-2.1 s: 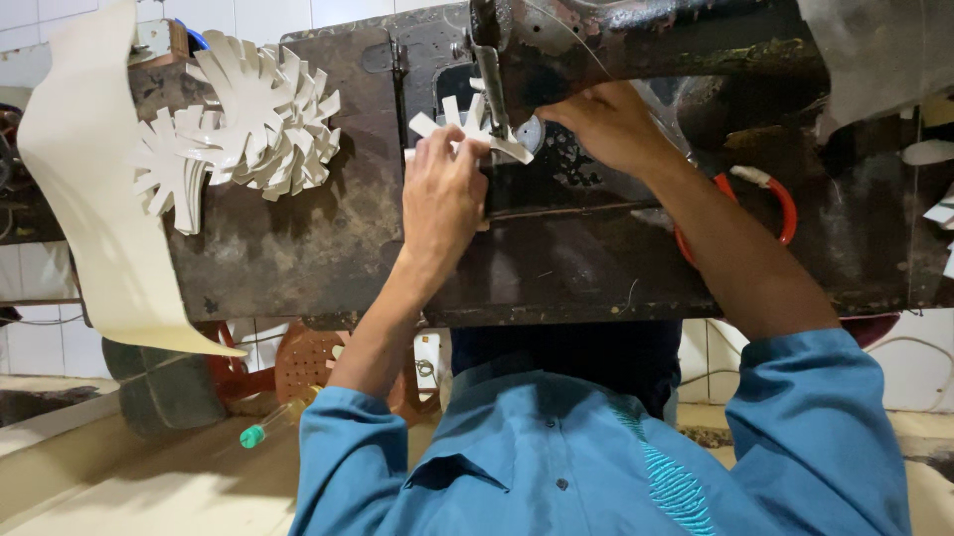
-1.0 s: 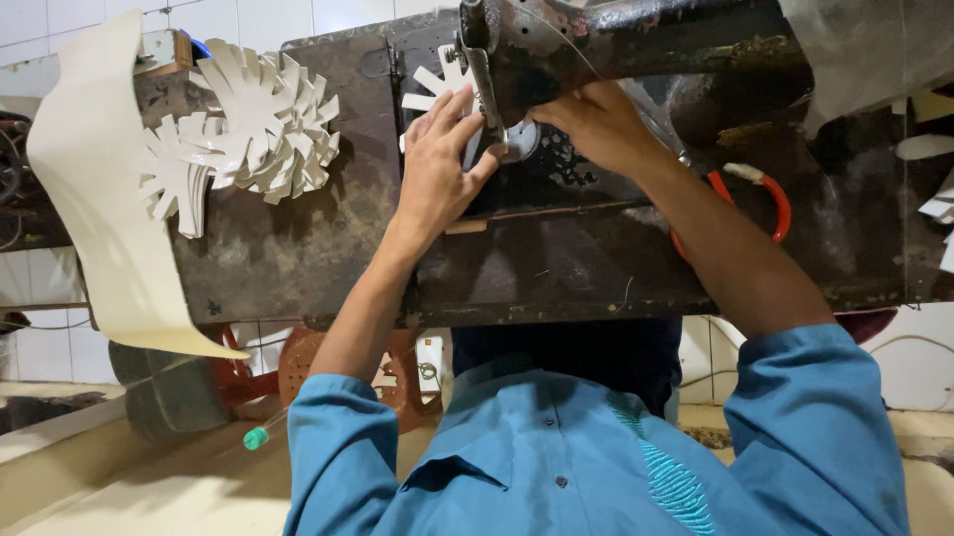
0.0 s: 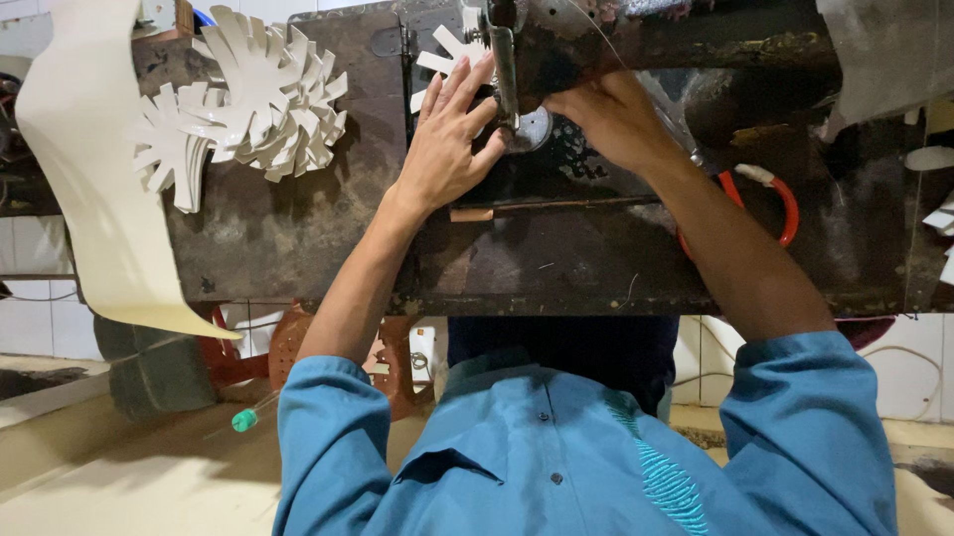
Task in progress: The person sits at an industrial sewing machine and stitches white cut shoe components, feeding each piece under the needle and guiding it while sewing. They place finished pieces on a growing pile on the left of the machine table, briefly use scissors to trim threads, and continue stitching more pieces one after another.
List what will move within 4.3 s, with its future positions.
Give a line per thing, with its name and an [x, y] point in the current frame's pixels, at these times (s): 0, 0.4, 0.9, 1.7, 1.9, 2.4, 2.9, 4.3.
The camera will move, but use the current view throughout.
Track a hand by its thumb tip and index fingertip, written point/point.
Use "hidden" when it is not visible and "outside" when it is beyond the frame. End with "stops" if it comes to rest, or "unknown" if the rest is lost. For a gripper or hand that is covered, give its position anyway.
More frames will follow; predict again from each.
orange-handled scissors: [720, 183] [720, 183] [716, 211] [573, 204] [560, 198] [557, 182] [592, 193] [714, 195]
left hand: [502, 135]/[498, 111] [506, 134]/[500, 111] [482, 108]/[487, 56] [518, 36]/outside [526, 37]/[525, 3] [522, 23]/outside outside [510, 168]/[482, 143]
right hand: [556, 84]/[539, 83] [558, 76]/[541, 70] [646, 178]/[640, 129] [624, 175]/[541, 185] [611, 167]/[525, 179] [592, 160]/[532, 166] [627, 172]/[563, 170] [556, 71]/outside

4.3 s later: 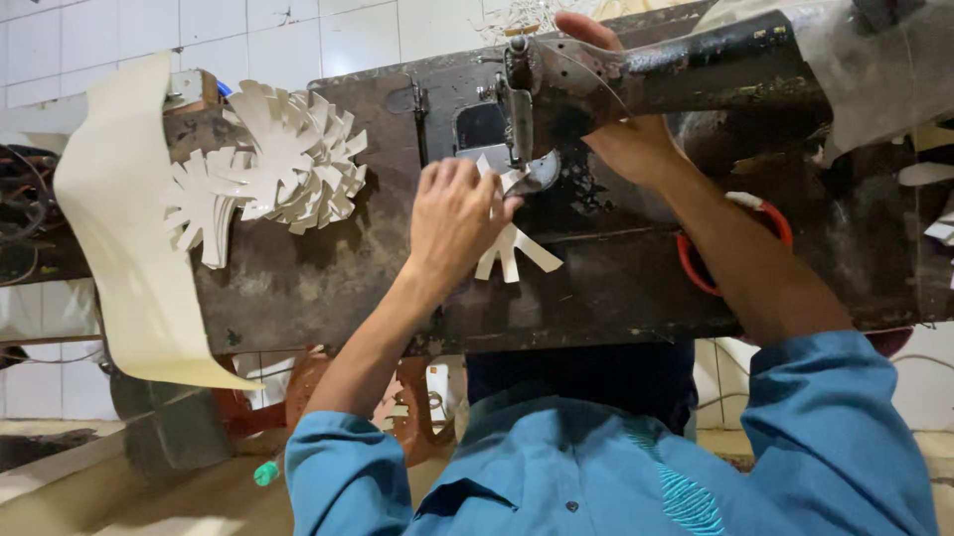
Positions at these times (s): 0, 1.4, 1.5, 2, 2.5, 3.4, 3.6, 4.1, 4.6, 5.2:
white fan-shaped shoe piece: [504, 228] [493, 227] [507, 232] [551, 228] [562, 221] [556, 218] [547, 218] [540, 211] [533, 202] [519, 197]
left hand: [517, 206]/[490, 185] [501, 186]/[491, 163] [507, 197]/[494, 170] [542, 212]/[519, 180] [557, 216]/[518, 176] [566, 241]/[528, 191] [561, 247]/[528, 202] [559, 246]/[530, 210] [538, 235]/[521, 195] [504, 226]/[491, 187]
right hand: [557, 116]/[569, 34] [559, 129]/[580, 152] [560, 128]/[577, 150] [552, 119]/[554, 116] [554, 122]/[561, 132] [559, 141]/[576, 156] [553, 185]/[546, 175] [556, 196]/[536, 179] stops

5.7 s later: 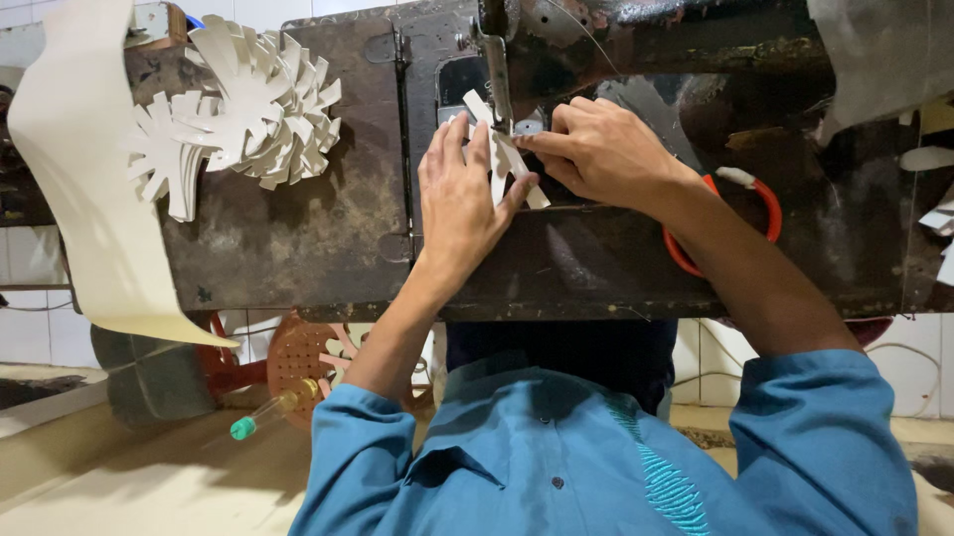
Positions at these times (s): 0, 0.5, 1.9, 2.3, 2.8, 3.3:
white fan-shaped shoe piece: [496, 153] [489, 141] [464, 77] [443, 154] [513, 191] [518, 181]
left hand: [531, 178]/[478, 119] [515, 180]/[484, 119] [495, 143]/[489, 120] [510, 196]/[475, 160] [533, 203]/[507, 165] [541, 219]/[546, 180]
right hand: [540, 159]/[523, 141] [542, 161]/[522, 142] [560, 86]/[569, 106] [557, 99]/[550, 103] [556, 99]/[549, 99] [550, 104]/[543, 102]

